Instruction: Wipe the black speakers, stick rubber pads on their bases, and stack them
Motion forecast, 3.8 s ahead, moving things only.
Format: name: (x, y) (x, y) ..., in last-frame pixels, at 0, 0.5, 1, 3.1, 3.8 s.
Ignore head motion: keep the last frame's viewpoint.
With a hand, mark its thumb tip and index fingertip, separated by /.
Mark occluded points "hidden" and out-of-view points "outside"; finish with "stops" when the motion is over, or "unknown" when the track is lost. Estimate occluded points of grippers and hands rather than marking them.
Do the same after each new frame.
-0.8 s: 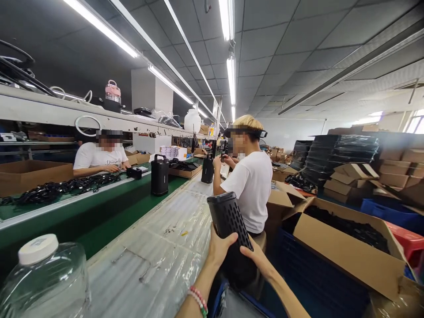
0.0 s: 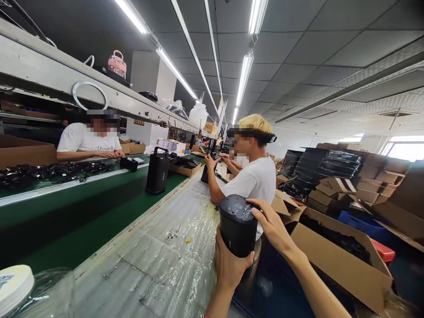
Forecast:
right hand: (253, 208)/(247, 201) (256, 205)/(247, 203) (251, 199)/(243, 201) unknown

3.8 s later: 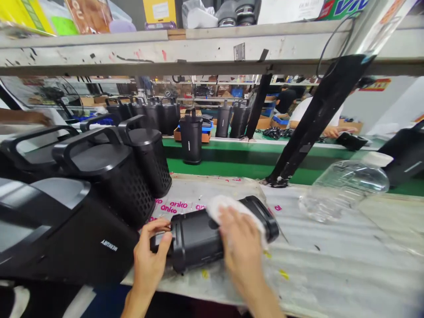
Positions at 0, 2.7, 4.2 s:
black Merkury speaker with handle: (215, 234) (245, 223) (241, 239)
white wiping cloth: (235, 216) (339, 246) (339, 246)
right hand: (229, 233)/(221, 218) (311, 212)/(310, 228) unknown

